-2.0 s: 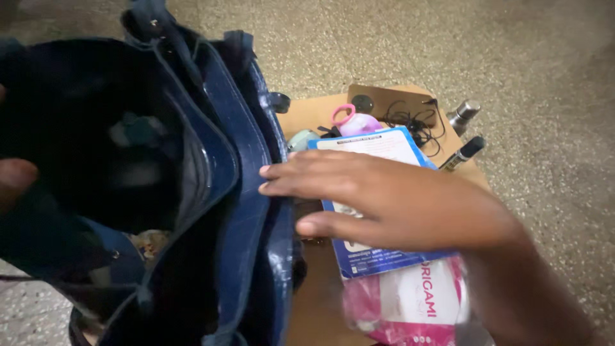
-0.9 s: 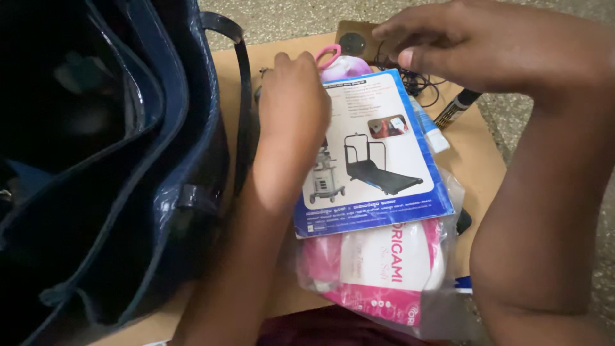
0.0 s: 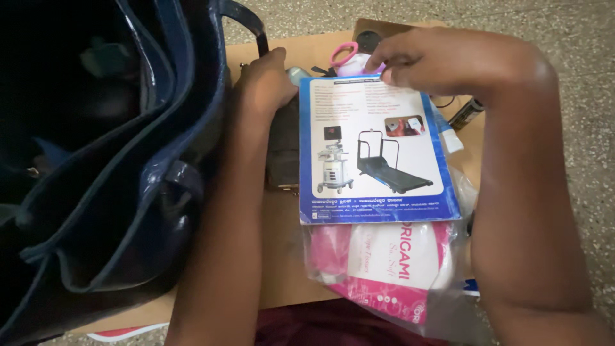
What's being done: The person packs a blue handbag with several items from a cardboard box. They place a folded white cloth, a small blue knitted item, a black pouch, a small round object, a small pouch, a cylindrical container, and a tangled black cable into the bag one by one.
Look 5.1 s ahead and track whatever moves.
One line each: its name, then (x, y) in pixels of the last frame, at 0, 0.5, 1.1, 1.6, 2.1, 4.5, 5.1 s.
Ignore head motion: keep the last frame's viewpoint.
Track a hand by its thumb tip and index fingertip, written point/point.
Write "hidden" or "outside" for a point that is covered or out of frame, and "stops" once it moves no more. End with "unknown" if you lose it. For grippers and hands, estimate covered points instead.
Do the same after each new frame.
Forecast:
light blue computer mouse: (296, 76) (294, 68) (322, 51) (350, 72) (366, 77) (287, 90) (225, 68)
left hand: (293, 78)/(282, 61) (288, 77)/(286, 58) (332, 56)/(315, 29) (361, 84)/(341, 39) (370, 101)/(356, 60) unknown
right hand: (386, 83)/(375, 65) (375, 89)/(365, 70) (378, 87)/(371, 65) (377, 70)/(363, 42) (388, 87)/(382, 51) (316, 99)/(315, 86) (248, 73)/(269, 53)

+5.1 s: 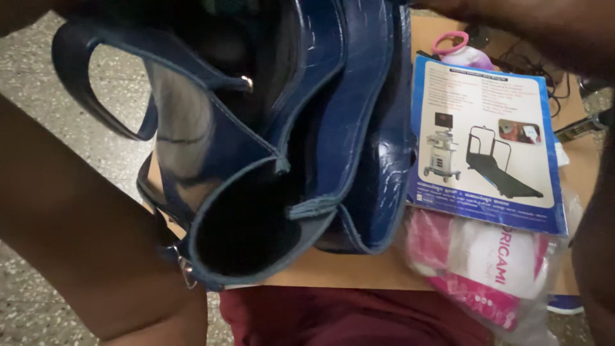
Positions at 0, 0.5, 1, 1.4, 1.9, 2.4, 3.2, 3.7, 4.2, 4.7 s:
navy blue leather handbag: hidden (283, 126) (298, 131) (260, 117) (252, 112) (273, 113) (274, 100) (275, 107) (266, 109) (267, 108)
light blue computer mouse: (414, 13) outside outside outside outside outside outside (222, 24) (212, 39) (238, 83)
right hand: (396, 31)/(409, 15) (348, 10)/outside outside/(411, 10) outside (348, 1)/outside (321, 21)/outside (313, 12)/outside (294, 54)/outside (278, 75)/(228, 17) (311, 25)/(273, 18)

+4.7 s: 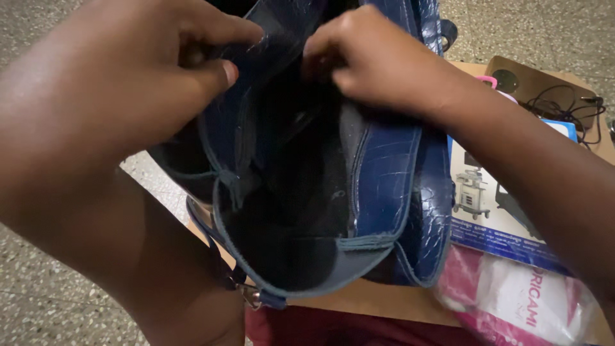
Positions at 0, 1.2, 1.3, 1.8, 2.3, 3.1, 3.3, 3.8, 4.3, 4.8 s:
navy blue leather handbag: (298, 139) (283, 146) (283, 147) (281, 147) (286, 147) (291, 122) (295, 134) stops
olive green clasp pouch: hidden hidden hidden hidden hidden (465, 168) (465, 168) (465, 168) (449, 191) outside
left hand: (227, 71)/(243, 32) (236, 80)/(228, 49) (236, 82)/(229, 51) (239, 81)/(253, 47) (239, 82)/(251, 47) (363, 159)/(392, 51) (493, 253)/(540, 141) (439, 156)/(446, 142) (414, 137)/(416, 106) (473, 113)/(489, 86)
right hand: (341, 71)/(309, 64) (309, 90)/(314, 79) (313, 95)/(317, 84) (329, 63)/(331, 40) (331, 86)/(326, 76) (540, 128)/(522, 103) (560, 127)/(538, 103) (606, 124)/(582, 94) (612, 114)/(600, 85) (614, 112)/(596, 83)

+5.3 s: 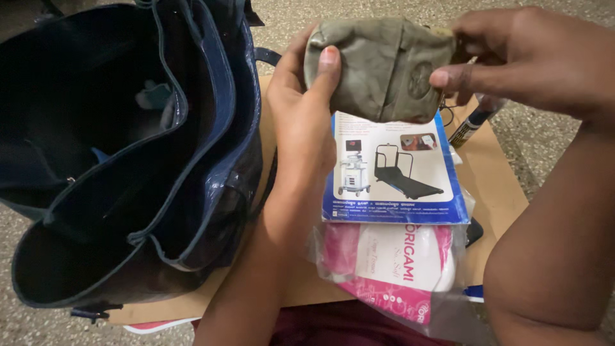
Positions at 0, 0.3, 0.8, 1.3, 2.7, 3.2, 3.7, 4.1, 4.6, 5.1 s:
olive green clasp pouch: (380, 70) (383, 62) (413, 120) (420, 118) (410, 118) (411, 118) (417, 120) (420, 115) (433, 108) (396, 90)
left hand: (333, 51)/(319, 25) (333, 57)/(316, 32) (425, 71)/(420, 59) (415, 67)/(413, 48) (402, 78)/(396, 67) (403, 78)/(399, 65) (410, 81)/(400, 55) (410, 114)/(396, 90) (416, 171)/(389, 88) (46, 110)/(21, 59)
right hand: (437, 79)/(438, 71) (448, 60)/(453, 67) (438, 83)/(432, 77) (429, 55)/(429, 52) (421, 65)/(416, 52) (426, 67)/(416, 55) (419, 108)/(425, 94) (430, 85)/(437, 80) (432, 109)/(456, 92) (437, 66)/(446, 54)

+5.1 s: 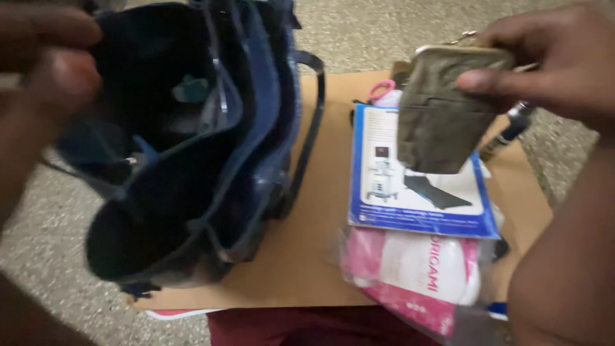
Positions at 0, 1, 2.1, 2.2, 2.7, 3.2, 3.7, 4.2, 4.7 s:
navy blue leather handbag: (183, 149) (184, 143) (201, 155) (190, 146) (189, 136) (185, 133) (168, 119) (178, 121) (195, 124)
olive green clasp pouch: (447, 108) outside (267, 20) (253, 21) (305, 131) (204, 129) (256, 136) hidden hidden
left hand: (110, 106)/(91, 59) (26, 11)/outside (240, 101)/(225, 90) (207, 80)/(190, 75) (135, 97)/(131, 85) (159, 80)/(150, 80) (136, 67)/(131, 66) (169, 89)/(168, 89) (178, 109)/(174, 104)
right hand: (471, 85)/(480, 74) outside (338, 7)/outside (328, 18)/outside (374, 118)/(345, 118) (298, 117)/(255, 123) (289, 114)/(290, 106) (278, 153)/(270, 143) (284, 161)/(278, 159)

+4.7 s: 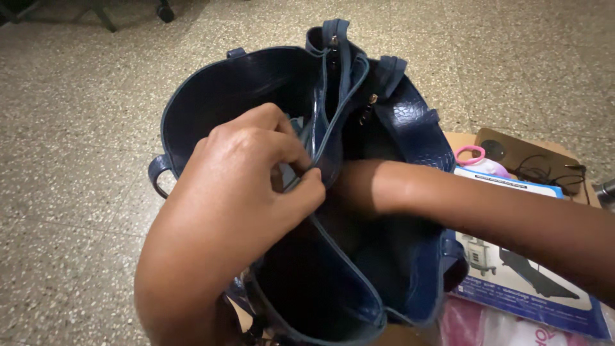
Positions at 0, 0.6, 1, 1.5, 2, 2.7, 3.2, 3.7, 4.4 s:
navy blue leather handbag: (317, 187) (312, 186) (296, 208) stops
small perfume bottle with black cap: hidden hidden (602, 242) (602, 242) (606, 249) outside (598, 236) (609, 236) outside
left hand: (317, 176)/(306, 166) (317, 176)/(307, 167) (360, 228)/(350, 177) outside outside (607, 257)/(604, 222) (605, 259)/(577, 232) (602, 261)/(575, 256) outside
right hand: (353, 213)/(344, 209) (423, 172)/(375, 156) (540, 188)/(504, 160) outside/(594, 165) (605, 222)/(614, 213) outside outside outside outside

